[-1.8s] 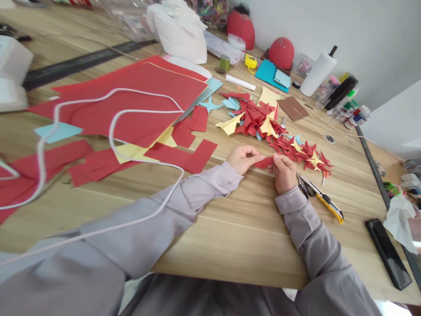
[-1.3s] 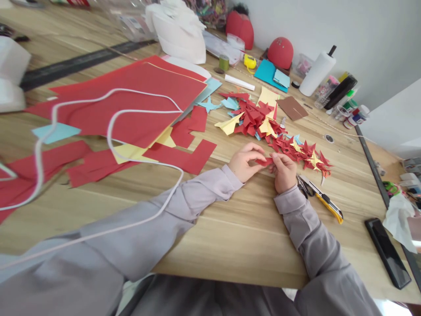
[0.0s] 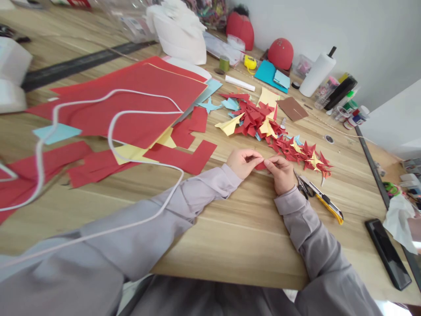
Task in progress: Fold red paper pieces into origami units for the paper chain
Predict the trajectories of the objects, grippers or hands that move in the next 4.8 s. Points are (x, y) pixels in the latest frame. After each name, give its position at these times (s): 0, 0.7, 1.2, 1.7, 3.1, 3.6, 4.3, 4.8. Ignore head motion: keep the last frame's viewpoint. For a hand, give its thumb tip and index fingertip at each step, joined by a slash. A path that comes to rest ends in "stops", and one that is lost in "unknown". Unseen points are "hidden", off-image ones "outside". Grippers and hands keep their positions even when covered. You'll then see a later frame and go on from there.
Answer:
small red origami paper: (261, 164) (261, 163) (262, 161) (261, 162) (261, 162) (263, 162) (262, 153) (264, 153)
left hand: (265, 159)/(264, 160) (265, 159)/(263, 159) (264, 155)/(262, 155) (264, 156)/(262, 156) (266, 156)/(262, 157) (264, 154)/(260, 154) (264, 155)/(259, 148) (267, 157)/(261, 153)
right hand: (265, 161)/(265, 163) (266, 160)/(266, 161) (269, 158)/(269, 160) (267, 160)/(268, 162) (269, 159)/(269, 163) (274, 156)/(272, 165) (265, 161)/(267, 159) (265, 160)/(266, 159)

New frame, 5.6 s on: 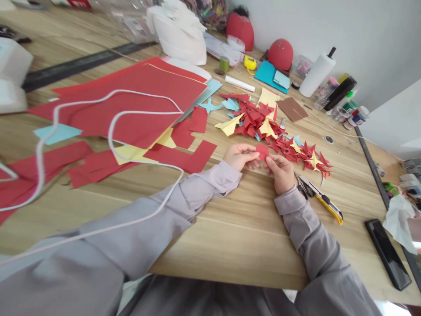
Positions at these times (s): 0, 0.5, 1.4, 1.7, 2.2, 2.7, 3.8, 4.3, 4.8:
small red origami paper: (262, 153) (260, 157) (264, 152) (263, 153) (263, 160) (261, 162) stops
left hand: (264, 154)/(260, 153) (265, 154)/(261, 152) (264, 152)/(261, 147) (264, 154)/(262, 147) (263, 157)/(265, 150) (263, 156)/(264, 153) (266, 161)/(265, 161) (264, 162)/(264, 165) (265, 163)/(266, 158)

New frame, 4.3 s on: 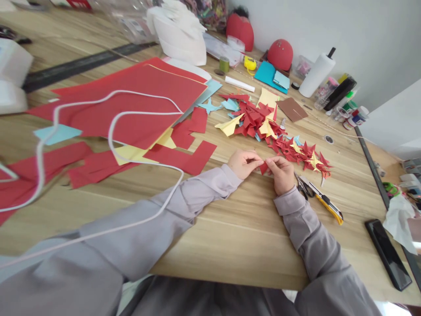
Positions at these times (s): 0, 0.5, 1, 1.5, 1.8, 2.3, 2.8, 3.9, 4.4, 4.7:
left hand: (264, 162)/(264, 166) (264, 163)/(265, 159) (263, 152)/(262, 160) (263, 159)/(268, 151) (265, 160)/(268, 154) (265, 162)/(267, 154) (266, 160)/(266, 154) (263, 154)/(259, 153) (266, 163)/(262, 154) (264, 164)/(263, 156)
right hand: (267, 160)/(267, 162) (269, 158)/(267, 164) (264, 161)/(265, 163) (274, 156)/(270, 161) (274, 155)/(270, 162) (275, 155)/(270, 165) (274, 155)/(270, 164) (267, 159)/(265, 160) (274, 156)/(271, 164) (271, 157)/(268, 162)

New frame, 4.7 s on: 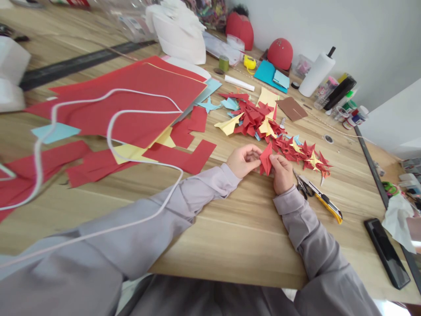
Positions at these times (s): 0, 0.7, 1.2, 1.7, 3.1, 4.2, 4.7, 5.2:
small red origami paper: (266, 159) (263, 159) (262, 160) (262, 160) (257, 167) (262, 161) stops
right hand: (271, 156)/(268, 162) (265, 159)/(268, 157) (265, 160)/(271, 157) (265, 159)/(267, 159) (257, 165)/(262, 169) (263, 159)/(264, 164) (266, 159)/(265, 164) (269, 157)/(266, 164)

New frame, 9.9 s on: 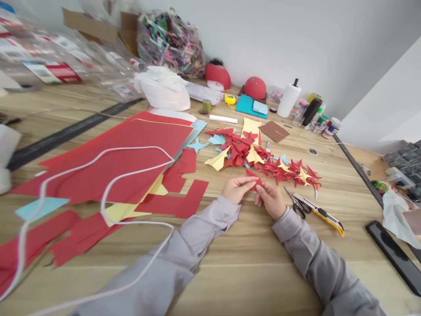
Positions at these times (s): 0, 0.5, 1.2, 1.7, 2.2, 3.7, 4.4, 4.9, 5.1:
small red origami paper: (255, 181) (250, 180) (254, 184) (254, 184) (256, 191) (256, 188) (253, 185) stops
left hand: (258, 182)/(258, 178) (251, 176)/(249, 170) (255, 180)/(254, 175) (256, 183)/(257, 170) (259, 184)/(263, 174) (259, 186)/(261, 176) (254, 180)/(253, 170) (255, 182)/(253, 170) (257, 184)/(254, 171)
right hand: (257, 185)/(254, 191) (256, 187)/(254, 192) (257, 186)/(259, 183) (256, 186)/(256, 189) (258, 185)/(256, 188) (260, 183)/(258, 187) (259, 185)/(259, 182) (259, 187)/(253, 186) (259, 187)/(255, 184)

